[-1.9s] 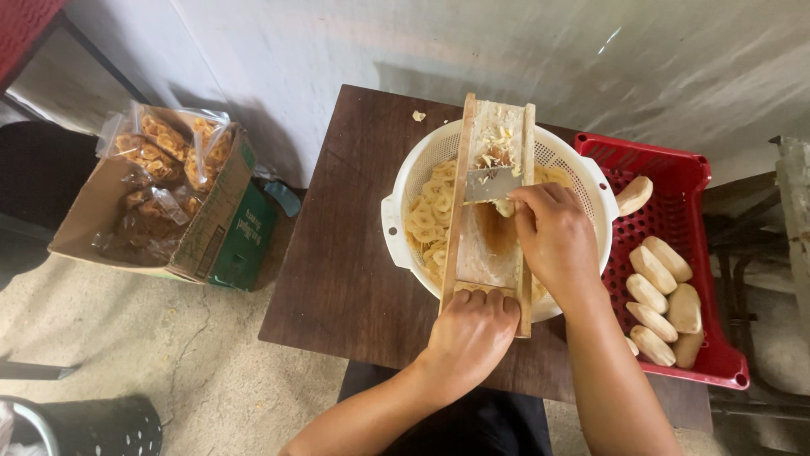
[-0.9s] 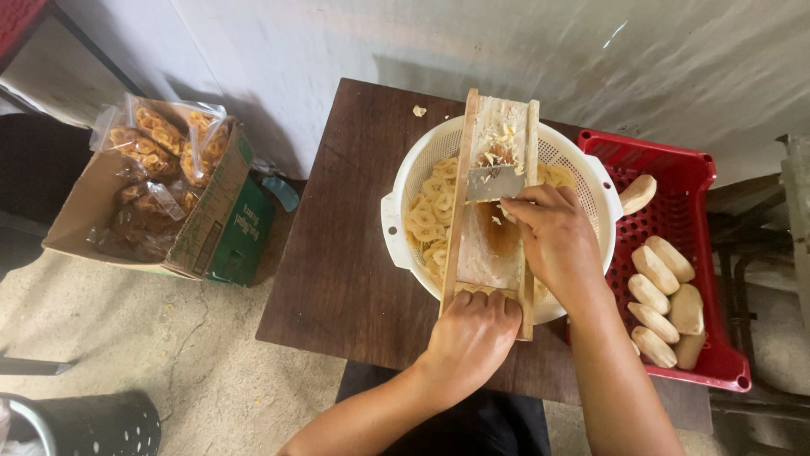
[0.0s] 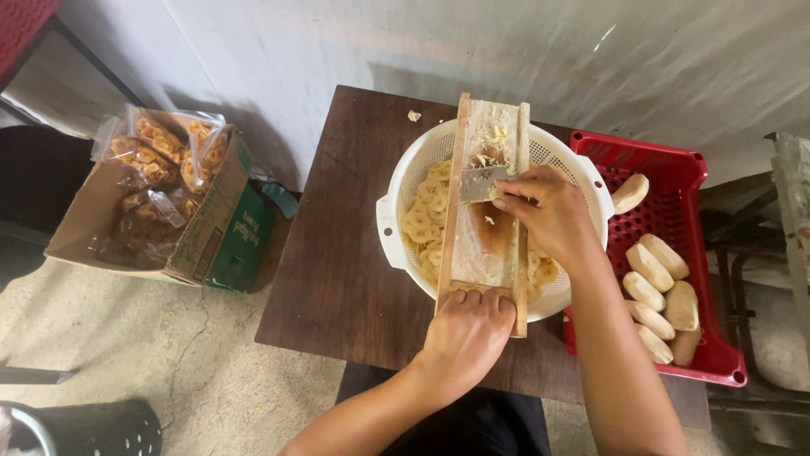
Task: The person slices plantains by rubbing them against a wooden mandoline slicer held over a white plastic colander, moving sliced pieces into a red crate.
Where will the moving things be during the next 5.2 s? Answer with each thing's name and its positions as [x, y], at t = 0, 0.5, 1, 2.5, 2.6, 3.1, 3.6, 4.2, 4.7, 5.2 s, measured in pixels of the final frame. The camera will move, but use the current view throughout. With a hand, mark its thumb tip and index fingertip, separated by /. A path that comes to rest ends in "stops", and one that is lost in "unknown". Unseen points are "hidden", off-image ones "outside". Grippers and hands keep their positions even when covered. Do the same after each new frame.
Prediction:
right hand: [494, 201]/[497, 181] [496, 196]/[496, 177] [497, 186]/[504, 179] [497, 211]/[495, 199] [490, 205]/[496, 195] [489, 201]/[496, 192] [488, 196]/[503, 197] [495, 199]/[494, 183] stops

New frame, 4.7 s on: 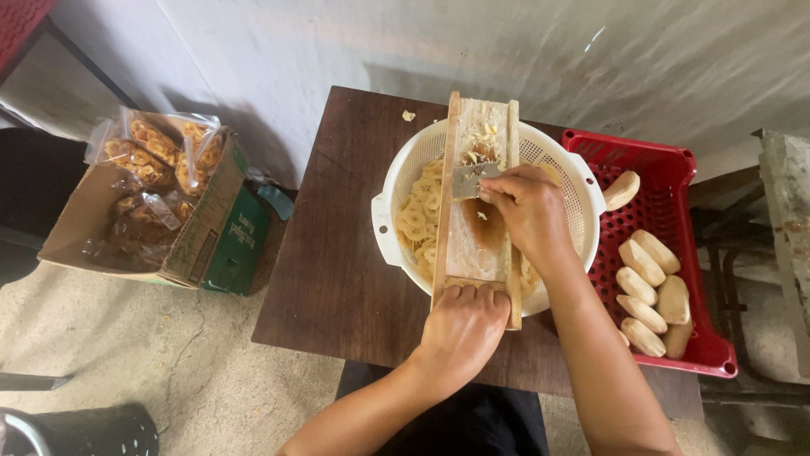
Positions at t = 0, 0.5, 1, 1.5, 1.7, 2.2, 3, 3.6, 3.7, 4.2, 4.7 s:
wooden mandoline slicer: [480, 208] [480, 209] [479, 209] [481, 206] [479, 207] [481, 208] [480, 209] [481, 207] [480, 208] [484, 209] [495, 177]
small plantain stub: [483, 190] [485, 189] [488, 177] [494, 201] [490, 200] [492, 195] [487, 190] [485, 182] [484, 179] [532, 175] hidden
left hand: [492, 312]/[489, 313] [494, 313]/[491, 315] [493, 315]/[491, 314] [494, 315]/[490, 315] [493, 315]/[490, 314] [494, 317]/[491, 316] [491, 317]/[491, 314] [494, 317]/[491, 316] [493, 316]/[490, 315] [512, 337]/[491, 318] [513, 286]/[484, 277]
right hand: [485, 195]/[483, 183] [484, 196]/[487, 182] [491, 180]/[491, 166] [498, 202]/[498, 195] [493, 198]/[498, 192] [492, 198]/[495, 183] [490, 196]/[488, 180] [482, 190]/[488, 180] [481, 181]/[494, 174] [531, 175]/[541, 176] [522, 196]/[517, 178]

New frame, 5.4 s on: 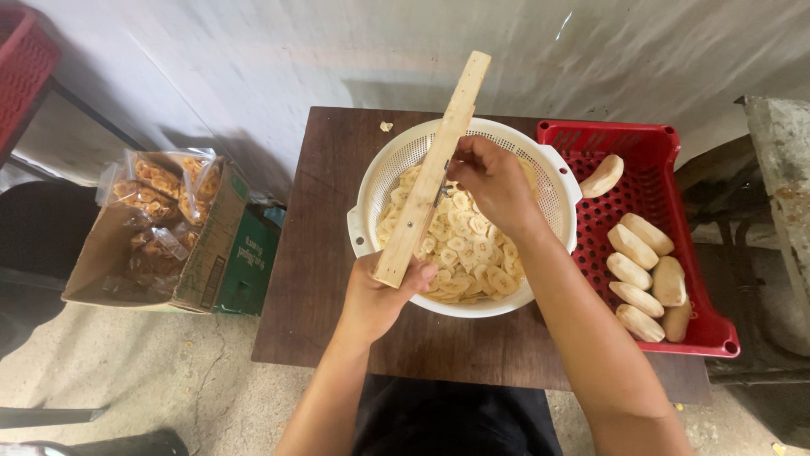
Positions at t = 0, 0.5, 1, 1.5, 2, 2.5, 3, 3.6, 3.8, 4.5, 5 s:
wooden mandoline slicer: [433, 171] [428, 171] [463, 210] [462, 206] [463, 206] [462, 206] [459, 207] stops
whole peeled plantain: [601, 176] [601, 176] [601, 176] [601, 176] [601, 176] [605, 179] [624, 172] [552, 185] [524, 185] [473, 191] [485, 172]
left hand: [430, 271]/[421, 280] [416, 264]/[412, 271] [463, 330]/[460, 306] [469, 319]/[457, 312] [466, 316]/[458, 310] [465, 317]/[455, 311] [464, 316]/[454, 311] [462, 318]/[454, 312] [463, 315]/[453, 309] [458, 310]/[452, 309] [456, 312]/[451, 312]
right hand: [453, 165]/[450, 154] [477, 177]/[467, 170] [582, 169]/[588, 158] [581, 196]/[578, 187] [620, 187]/[625, 184] [596, 189]/[601, 167] [651, 144]/[609, 148] [552, 196]/[555, 161] [521, 192]/[537, 163] [443, 190]/[470, 171] [474, 186]/[485, 141]

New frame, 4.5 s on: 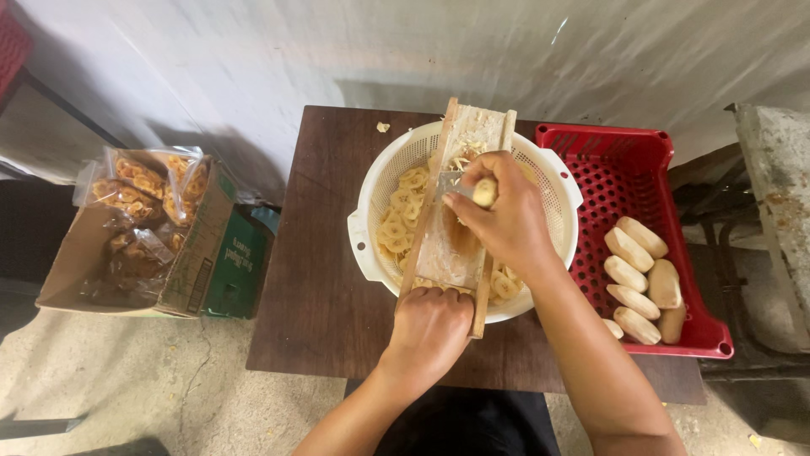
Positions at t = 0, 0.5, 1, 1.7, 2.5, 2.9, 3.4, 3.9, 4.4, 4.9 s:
whole peeled plantain: [482, 198] [489, 180] [474, 182] [459, 184] [443, 184] [438, 158] [447, 193] [440, 160] [443, 191] [448, 174]
right hand: [450, 196]/[479, 177] [482, 192]/[492, 147] [465, 148]/[465, 140] [462, 142]/[470, 155] [452, 138]/[455, 164] [450, 104]/[452, 129] [463, 148]/[472, 170] [451, 105]/[459, 132] [461, 142]/[468, 170] [458, 116]/[464, 141]

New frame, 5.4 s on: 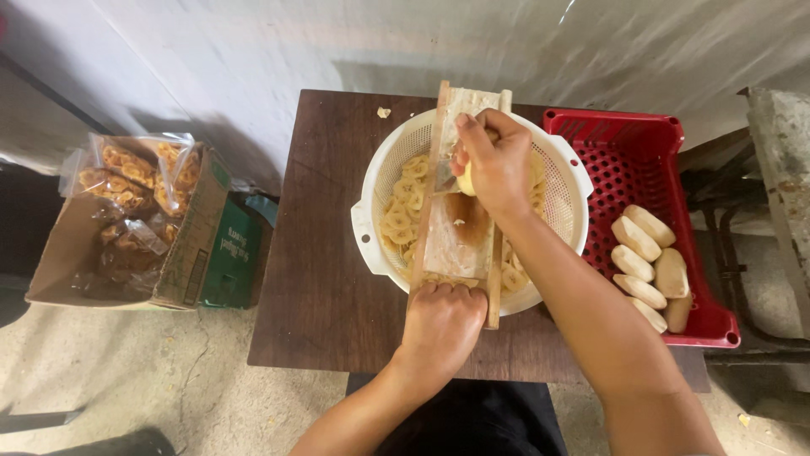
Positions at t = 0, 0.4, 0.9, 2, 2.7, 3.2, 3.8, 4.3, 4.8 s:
whole peeled plantain: [468, 177] [464, 162] [475, 220] [476, 194] [462, 174] [469, 175] [468, 174] [475, 188] [469, 175]
right hand: [462, 119]/[468, 149] [459, 97]/[462, 127] [465, 159]/[468, 189] [476, 131]/[475, 161] [464, 105]/[462, 133] [474, 104]/[470, 133] [468, 102]/[472, 133] [475, 123]/[478, 154] [471, 106]/[472, 134]

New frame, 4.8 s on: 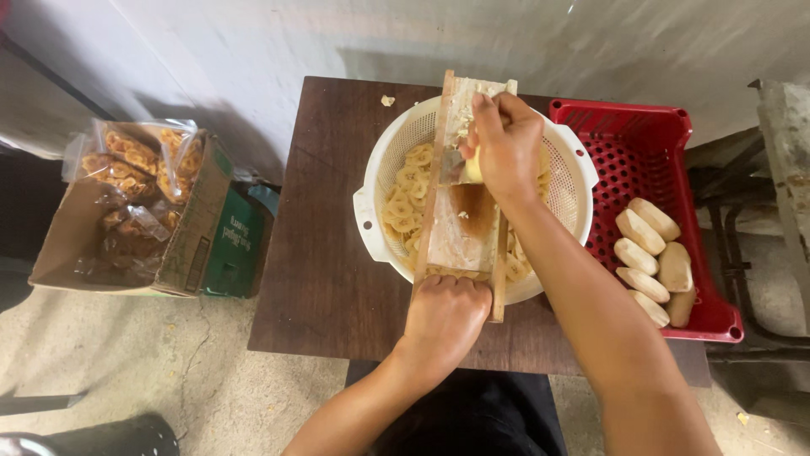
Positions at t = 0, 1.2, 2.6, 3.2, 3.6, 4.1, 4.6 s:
whole peeled plantain: [475, 163] [470, 146] [472, 144] [481, 178] [470, 143] [483, 197] [471, 174]
right hand: [478, 93]/[478, 121] [472, 71]/[473, 101] [476, 68]/[476, 98] [484, 108]/[476, 140] [475, 67]/[465, 96] [483, 128]/[476, 156] [474, 100]/[466, 130]

